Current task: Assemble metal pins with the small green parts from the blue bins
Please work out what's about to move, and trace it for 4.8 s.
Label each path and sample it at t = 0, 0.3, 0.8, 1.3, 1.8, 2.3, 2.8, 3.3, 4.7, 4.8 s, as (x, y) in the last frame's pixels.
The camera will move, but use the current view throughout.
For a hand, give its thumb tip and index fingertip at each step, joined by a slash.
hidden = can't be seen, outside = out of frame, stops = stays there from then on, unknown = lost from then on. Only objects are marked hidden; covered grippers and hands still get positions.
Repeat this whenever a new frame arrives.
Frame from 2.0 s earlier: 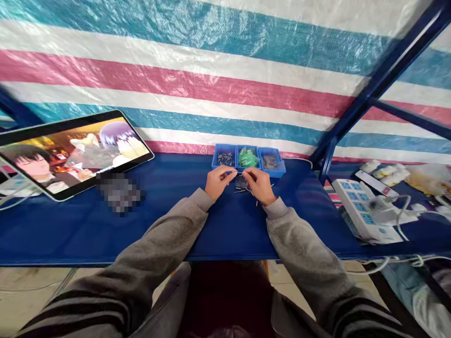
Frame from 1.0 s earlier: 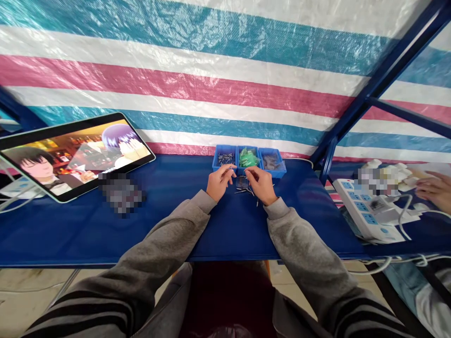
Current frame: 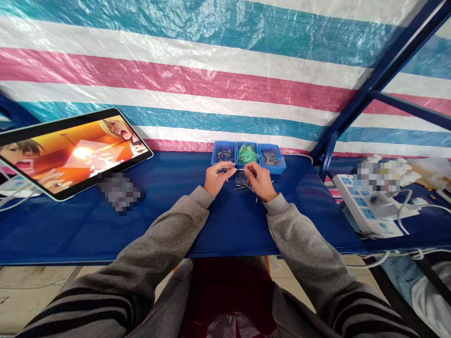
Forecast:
right hand: (245, 169)/(244, 172) (243, 169)/(243, 173) (244, 168)/(242, 171) (237, 176)/(236, 178) (241, 170)/(242, 178) (240, 172)/(240, 177) (243, 169)/(241, 170) (243, 168)/(243, 177) stops

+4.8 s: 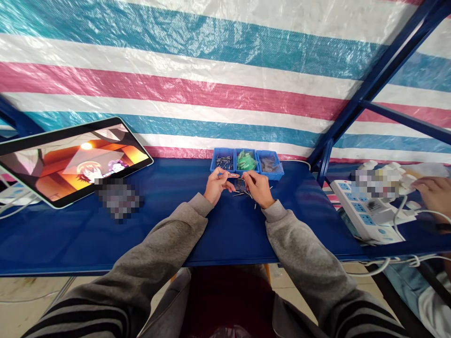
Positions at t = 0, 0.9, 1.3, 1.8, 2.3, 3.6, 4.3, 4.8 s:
left hand: (231, 172)/(225, 176) (236, 177)/(233, 181) (236, 176)/(233, 178) (235, 176)/(235, 177) (232, 174)/(230, 176) (260, 205)/(255, 197) (241, 194)/(245, 195) (239, 189)/(241, 186)
right hand: (244, 173)/(242, 181) (239, 177)/(239, 178) (236, 181)/(239, 185) (241, 177)/(242, 184) (241, 176)/(240, 184) (251, 170)/(250, 178) (251, 171)/(251, 179) (249, 179)/(249, 180)

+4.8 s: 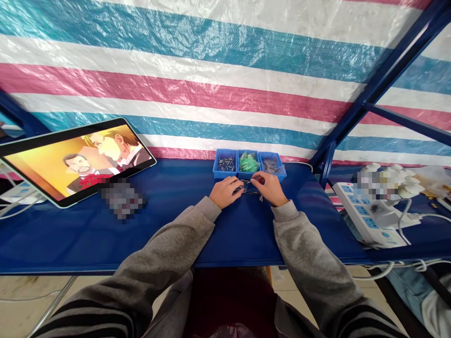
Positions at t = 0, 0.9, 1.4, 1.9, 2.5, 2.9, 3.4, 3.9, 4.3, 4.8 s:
left hand: (242, 190)/(243, 187) (246, 202)/(245, 184) (245, 195)/(246, 189) (244, 191)/(243, 191) (240, 187)/(242, 186) (242, 196)/(237, 192) (236, 194)/(234, 194) (240, 187)/(239, 189) (247, 180)/(246, 182) (245, 178)/(246, 178)
right hand: (252, 180)/(252, 182) (262, 194)/(260, 184) (259, 191)/(252, 190) (256, 187)/(253, 189) (257, 186)/(254, 188) (246, 200)/(248, 197) (248, 194)/(250, 195) (253, 185)/(253, 190) (255, 169)/(254, 172) (247, 180)/(247, 181)

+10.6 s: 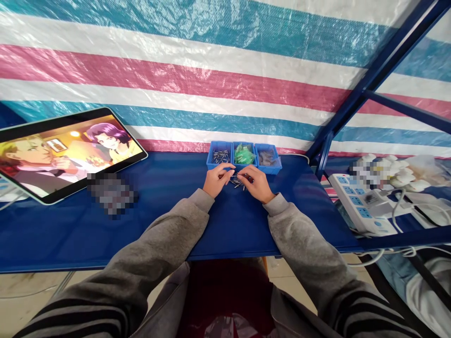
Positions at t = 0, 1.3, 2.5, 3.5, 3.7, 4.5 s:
left hand: (234, 171)/(235, 169) (233, 182)/(232, 180) (230, 176)/(231, 178) (232, 170)/(232, 172) (232, 169)/(232, 174) (234, 170)/(232, 176)
right hand: (238, 176)/(237, 178) (244, 169)/(245, 178) (241, 172)/(240, 172) stops

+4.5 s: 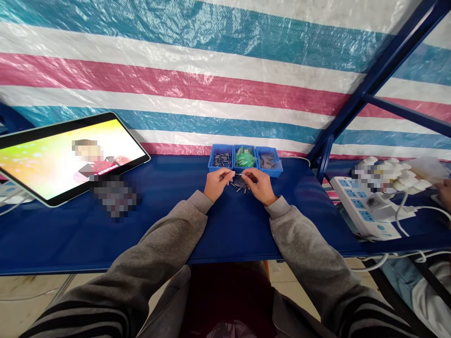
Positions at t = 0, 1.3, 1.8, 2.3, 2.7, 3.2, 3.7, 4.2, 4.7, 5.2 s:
left hand: (236, 172)/(233, 178) (236, 174)/(235, 175) (233, 172)/(230, 174) (235, 173)/(236, 172) (236, 174)/(236, 173) (237, 175)/(235, 181) (236, 173)/(235, 179) (236, 175)/(233, 168) stops

